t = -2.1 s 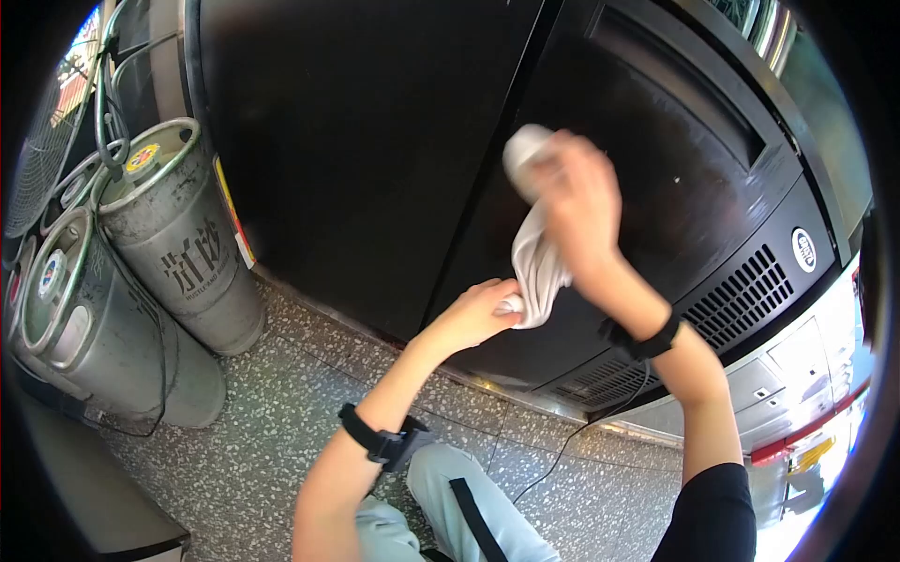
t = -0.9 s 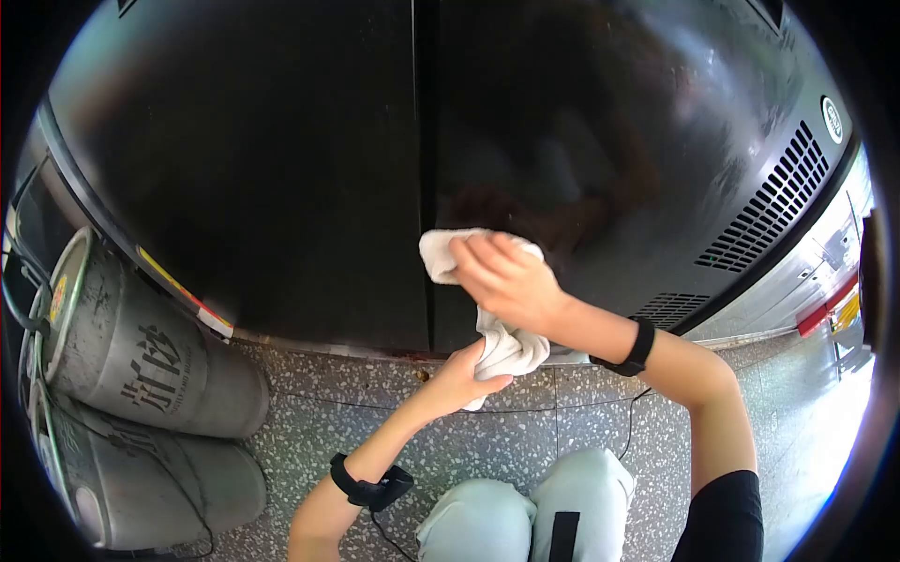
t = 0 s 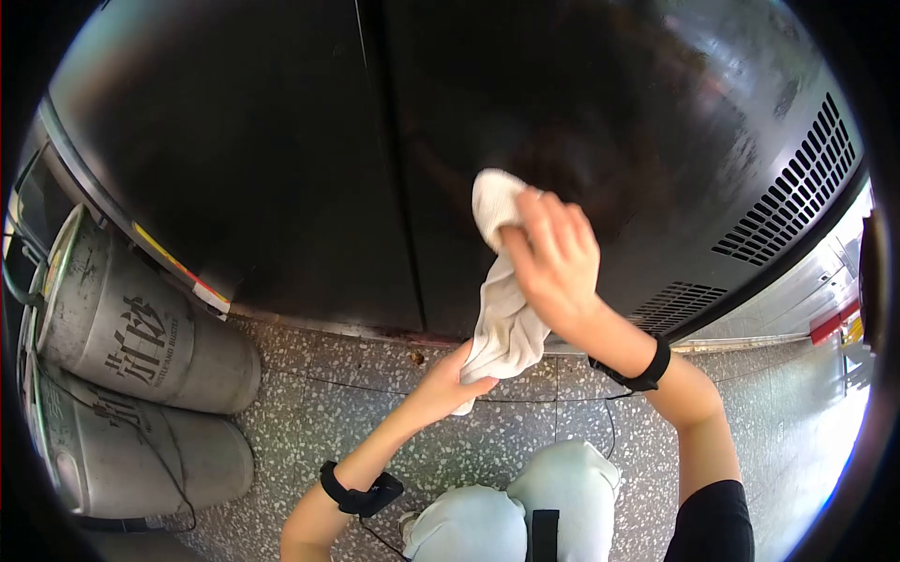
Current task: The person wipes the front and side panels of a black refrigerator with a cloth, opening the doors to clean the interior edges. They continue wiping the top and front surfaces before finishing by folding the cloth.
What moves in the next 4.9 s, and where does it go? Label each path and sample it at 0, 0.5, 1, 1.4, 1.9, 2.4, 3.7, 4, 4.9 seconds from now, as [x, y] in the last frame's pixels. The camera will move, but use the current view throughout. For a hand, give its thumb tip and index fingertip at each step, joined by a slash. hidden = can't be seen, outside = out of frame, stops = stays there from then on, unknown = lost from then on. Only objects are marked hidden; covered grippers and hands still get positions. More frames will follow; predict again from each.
white cloth: [502, 287] [494, 300] [464, 330] [469, 298] [593, 282] [587, 319] [611, 200] [657, 103] [584, 199]
left hand: [498, 383]/[493, 343] [502, 384]/[499, 343] [482, 389]/[476, 350] [486, 386]/[478, 343] [531, 386]/[527, 340] [579, 373]/[577, 340] [538, 376]/[532, 331] [582, 344]/[565, 289] [559, 335]/[550, 292]
right hand: [515, 244]/[509, 223] [500, 260]/[492, 241] [444, 291]/[430, 267] [464, 240]/[451, 212] [657, 239]/[667, 232] [585, 260]/[582, 250] [664, 160]/[676, 124] [688, 52]/[693, 17] [512, 124]/[513, 95]

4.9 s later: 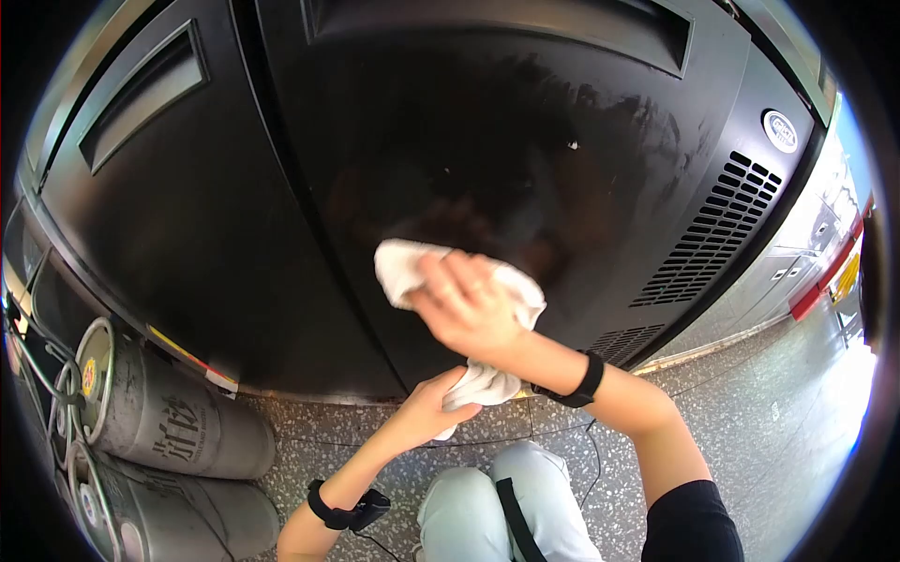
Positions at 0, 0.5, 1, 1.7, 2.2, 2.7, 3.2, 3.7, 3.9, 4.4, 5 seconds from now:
white cloth: [482, 326] [561, 321] [498, 354] [618, 295] [536, 373] [564, 348] [581, 365] [520, 402] [519, 392] [507, 402] [514, 384]
left hand: [481, 408]/[476, 378] [480, 409]/[476, 387] [494, 406]/[492, 379] [562, 382]/[560, 354] [513, 413]/[512, 393] [522, 403]/[521, 385] [520, 427]/[520, 406] [518, 444]/[520, 421] [508, 446]/[508, 421] [509, 446]/[516, 421] [502, 436]/[502, 420]
right hand: [423, 297]/[420, 282] [614, 278]/[623, 247] [477, 335]/[472, 323] [643, 252]/[664, 237] [550, 354]/[552, 346] [588, 325]/[601, 326] [623, 344]/[630, 328] [515, 371]/[513, 369] [543, 364]/[544, 364] [515, 373]/[517, 369] [532, 352]/[536, 346]

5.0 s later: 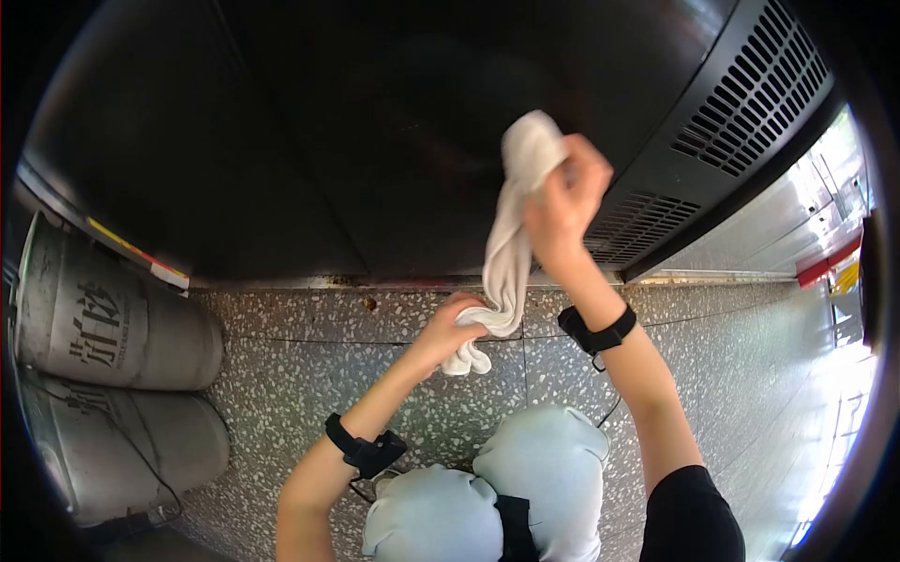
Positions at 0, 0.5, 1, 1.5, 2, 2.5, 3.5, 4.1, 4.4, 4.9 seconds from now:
white cloth: [508, 239] [474, 269] [470, 258] [443, 264] [435, 260] [423, 273] [403, 267] [408, 271] [397, 212] [387, 289]
left hand: [486, 325]/[487, 302] [482, 338]/[485, 297] [476, 331]/[479, 291] [467, 327]/[467, 292] [471, 317]/[473, 282] [467, 323]/[466, 290] [445, 325]/[444, 283] [437, 315]/[434, 269] [437, 319]/[429, 270] [423, 352]/[420, 313]
right hand: [537, 182]/[543, 167] [478, 208]/[476, 197] [483, 190]/[478, 178] [443, 206]/[431, 189] [417, 208]/[408, 192] [408, 215]/[395, 205] [366, 197]/[350, 184] [354, 211]/[339, 198] [367, 125]/[354, 104] [368, 231]/[358, 218]

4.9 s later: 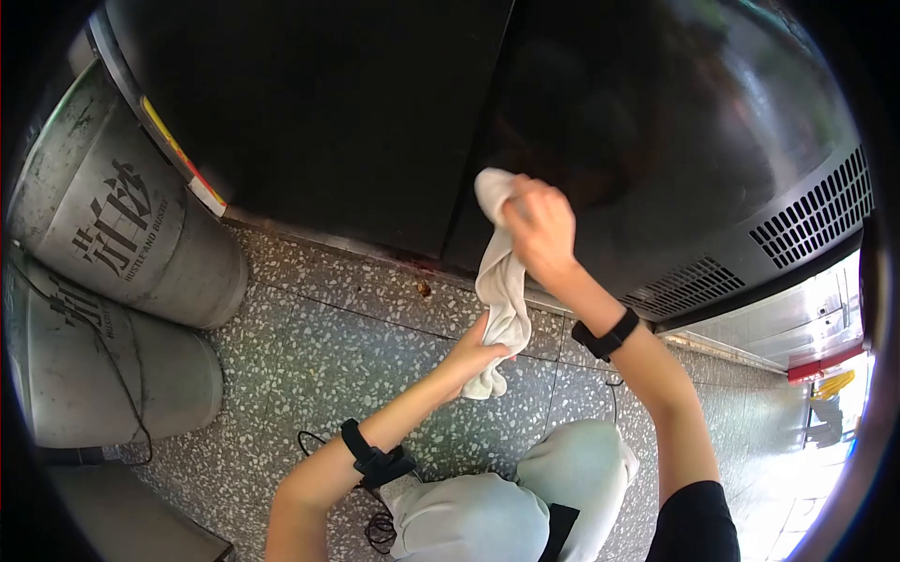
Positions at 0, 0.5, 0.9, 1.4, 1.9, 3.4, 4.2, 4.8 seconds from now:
white cloth: [501, 281] [503, 313] [553, 331] [592, 351] [601, 352] [707, 295] [680, 300] [690, 300]
left hand: [510, 352]/[509, 312] [514, 358]/[511, 330] [495, 360]/[489, 337] [571, 353]/[567, 328] [588, 349]/[582, 339] [678, 315]/[673, 302] [661, 308]/[656, 301] [661, 320]/[655, 312]
right hand: [511, 219]/[509, 204] [487, 256]/[481, 243] [596, 333]/[590, 316] [626, 336]/[611, 321] [625, 352]/[610, 330] [735, 242]/[748, 241] [701, 242]/[715, 239] [728, 242]/[745, 240]

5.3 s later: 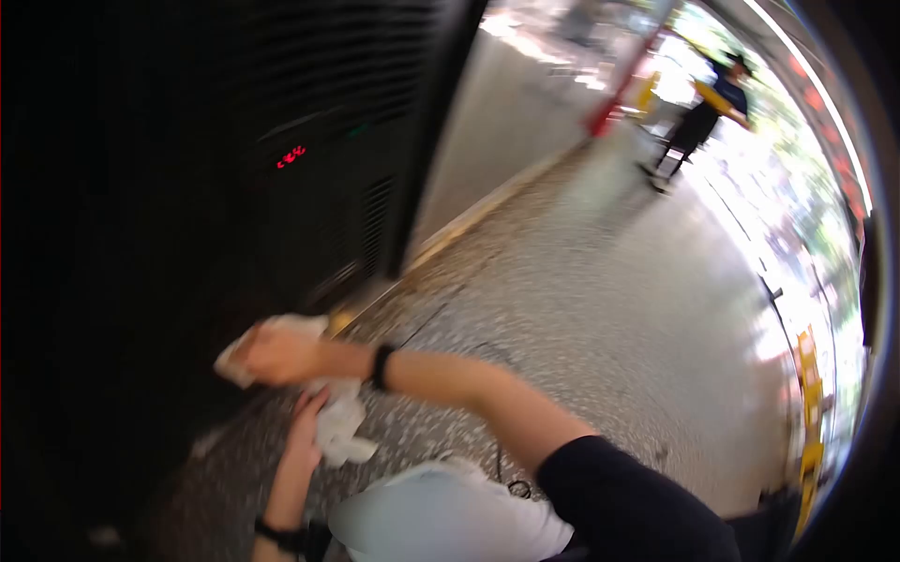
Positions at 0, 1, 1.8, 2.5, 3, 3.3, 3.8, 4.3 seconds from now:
white cloth: [323, 386] [296, 355] [269, 408] [300, 416] [272, 406] [283, 419] [300, 417] [298, 409]
left hand: [327, 391]/[328, 382] [306, 359]/[313, 349] [291, 413]/[297, 404] [304, 409]/[316, 406] [281, 422]/[289, 417] [283, 433]/[291, 431] [298, 422]/[307, 421] [302, 418]/[311, 414]
right hand: [263, 373]/[263, 369] [277, 320]/[272, 312] [221, 390]/[212, 382] [257, 394]/[244, 388] [265, 361]/[256, 355] [281, 371]/[271, 367] [295, 373]/[289, 368] [288, 346]/[276, 339]

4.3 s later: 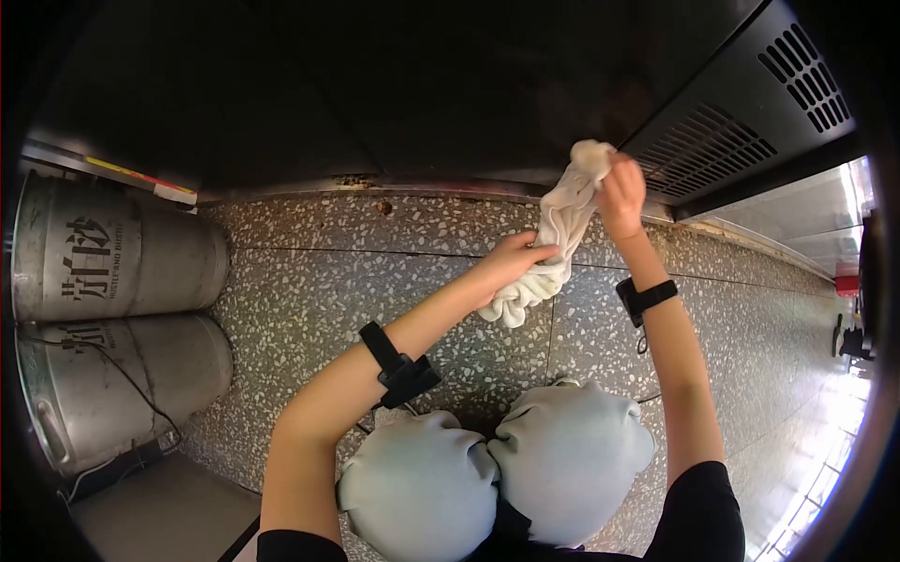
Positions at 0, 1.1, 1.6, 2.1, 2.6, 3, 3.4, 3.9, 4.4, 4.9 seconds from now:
white cloth: [558, 236] [562, 229] [557, 232] [498, 244] [567, 6] [528, 227] [511, 209] [488, 177] [461, 198] [442, 208]
left hand: [559, 247]/[558, 251] [558, 261]/[558, 259] [541, 265]/[542, 267] [499, 260]/[504, 260] [570, 152]/[579, 159] [542, 223]/[555, 236] [525, 207]/[546, 222] [505, 220]/[524, 223] [461, 233]/[482, 243] [448, 255]/[465, 253]
right hand: [602, 180]/[602, 165] [606, 170]/[610, 162] [617, 173]/[621, 155] [496, 193]/[489, 179] outside [502, 173]/[461, 151] [490, 164]/[461, 141] [467, 118]/[446, 96] [448, 141]/[419, 113] [431, 148]/[408, 123]

